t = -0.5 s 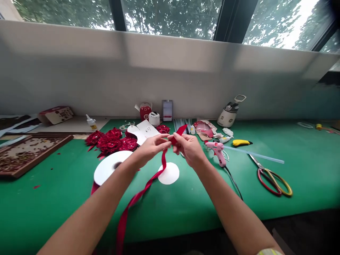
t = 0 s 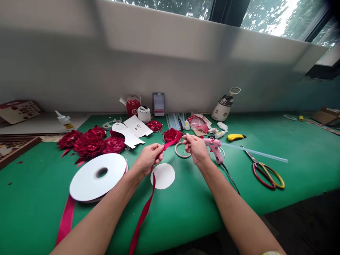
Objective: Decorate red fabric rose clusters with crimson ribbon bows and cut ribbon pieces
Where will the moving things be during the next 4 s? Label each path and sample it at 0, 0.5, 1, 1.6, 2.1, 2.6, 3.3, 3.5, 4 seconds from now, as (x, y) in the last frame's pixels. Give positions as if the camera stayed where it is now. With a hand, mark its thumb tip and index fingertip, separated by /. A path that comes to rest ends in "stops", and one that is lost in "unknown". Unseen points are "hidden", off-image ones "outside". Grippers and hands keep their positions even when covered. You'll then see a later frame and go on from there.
crimson satin ribbon: (161, 151) (162, 143) (161, 145) (164, 153) (173, 163) (174, 167) (172, 164) (172, 158) (177, 155)
left hand: (167, 146)/(163, 153) (161, 144)/(160, 147) (161, 144)/(159, 149) (165, 149)/(163, 155) (171, 161)/(172, 166) (171, 165)/(171, 169) (170, 162)/(170, 166) (170, 156)/(169, 160) (183, 151)/(180, 159)
right hand: (186, 134)/(183, 139) (190, 150)/(189, 151) unknown

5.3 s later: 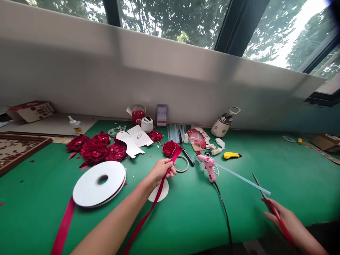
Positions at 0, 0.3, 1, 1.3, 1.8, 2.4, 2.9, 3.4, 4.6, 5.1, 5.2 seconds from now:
crimson satin ribbon: (169, 168) (173, 166) (174, 165) (175, 163) (175, 164) (170, 168) (172, 169) (174, 172) (173, 171) (167, 166) (170, 169)
red and yellow handled scissors: (271, 205) (248, 198) (195, 181) (195, 180) (197, 182) (199, 181) (199, 184) (200, 185) (200, 186) (200, 177) (196, 172)
left hand: (176, 162)/(176, 166) (177, 168)/(177, 171) (177, 162)/(177, 170) (176, 161)/(178, 169) (176, 163)/(178, 169) (175, 165)/(177, 167) (177, 167)/(179, 170) (179, 167)/(181, 173) (179, 167)/(181, 172) (171, 166)/(176, 163) (174, 169)/(178, 162)

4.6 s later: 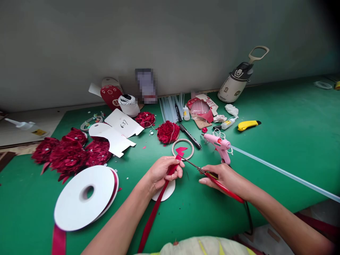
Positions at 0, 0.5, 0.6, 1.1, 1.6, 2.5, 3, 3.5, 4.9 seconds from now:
crimson satin ribbon: (173, 168) (164, 165) (168, 168) (177, 170) (172, 169) (174, 166) (175, 165) (173, 165) (172, 166)
red and yellow handled scissors: (211, 178) (211, 169) (205, 165) (192, 154) (215, 186) (208, 181) (209, 181) (211, 176) (212, 175)
left hand: (181, 161)/(184, 167) (169, 164)/(176, 155) (173, 169)/(178, 155) (181, 172)/(181, 175) (178, 164)/(178, 170) (181, 161)/(181, 169) (182, 161)/(181, 169) (179, 159)/(180, 164) (173, 170)/(173, 167)
right hand: (200, 181)/(203, 180) (201, 170)/(199, 163) (195, 168)/(192, 159) (184, 161)/(184, 149) (204, 189)/(205, 186) (197, 185)/(200, 185) (199, 186)/(201, 185) (201, 178)/(203, 179) (203, 178)/(207, 178)

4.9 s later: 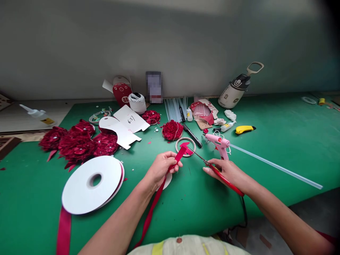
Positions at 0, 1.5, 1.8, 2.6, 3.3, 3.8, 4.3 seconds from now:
crimson satin ribbon: (177, 159) (180, 156) (178, 159) (180, 156) (177, 152) (180, 159) (186, 157)
red and yellow handled scissors: (212, 169) (212, 168) (208, 168) (209, 168) (214, 172) (212, 160) (201, 149)
left hand: (178, 163)/(178, 159) (187, 150)/(184, 156) (186, 150)/(183, 156) (185, 152)/(183, 156) (180, 151)/(178, 151) (189, 151)/(184, 147) (189, 156)/(185, 163)
right hand: (205, 170)/(208, 173) (204, 170)/(211, 176) (201, 168)/(208, 176) (200, 169)/(205, 175) (205, 174)/(207, 178) (202, 162)/(200, 161) (193, 152)/(192, 144)

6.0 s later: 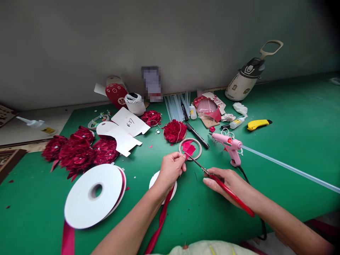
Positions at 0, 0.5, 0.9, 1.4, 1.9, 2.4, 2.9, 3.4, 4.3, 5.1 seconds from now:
crimson satin ribbon: (178, 166) (178, 162) (175, 160) (177, 155) (184, 149) (180, 153) (186, 181) (181, 166) stops
red and yellow handled scissors: (215, 178) (214, 177) (216, 177) (218, 179) (223, 182) (222, 184) (207, 158) (220, 171) (216, 180) (216, 181)
left hand: (189, 154)/(186, 162) (189, 154)/(186, 163) (179, 152)/(180, 157) (175, 158)/(179, 154) (187, 151)/(188, 145) (185, 162)/(187, 153) (197, 182)/(200, 180) (186, 161)/(184, 169) (188, 156)/(188, 163) (188, 155)/(188, 161)
right hand: (205, 181)/(207, 185) (203, 179)/(208, 185) (205, 176)/(214, 185) (208, 176)/(210, 175) (213, 180)/(214, 177) (210, 183)/(206, 174) (198, 167)/(194, 152) (209, 172)/(208, 171) (204, 182)/(204, 181) (203, 180)/(206, 183)

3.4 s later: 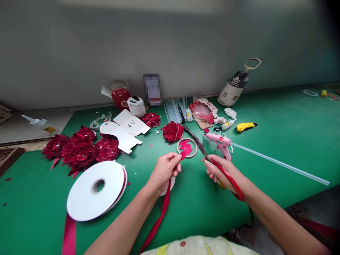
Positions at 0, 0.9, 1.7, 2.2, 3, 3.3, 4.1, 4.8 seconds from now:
crimson satin ribbon: (180, 159) (180, 158) (179, 159) (174, 160) (186, 167) (186, 168) (179, 164) (181, 162)
red and yellow handled scissors: (213, 162) (210, 172) (210, 172) (211, 160) (207, 158) (204, 152) (211, 177) (211, 173)
left hand: (184, 155)/(181, 162) (185, 151)/(185, 158) (185, 151)/(185, 157) (177, 157)/(177, 156) (192, 160)/(189, 165) (192, 164)/(190, 172) (185, 156)/(184, 163) (188, 155)/(187, 160)
right hand: (203, 163)/(203, 164) (199, 173)/(199, 174) (199, 172)/(201, 176) (201, 160)/(208, 167) (198, 163)/(197, 155) (195, 155)/(194, 147) (201, 181)/(202, 180) (201, 176)/(200, 175)

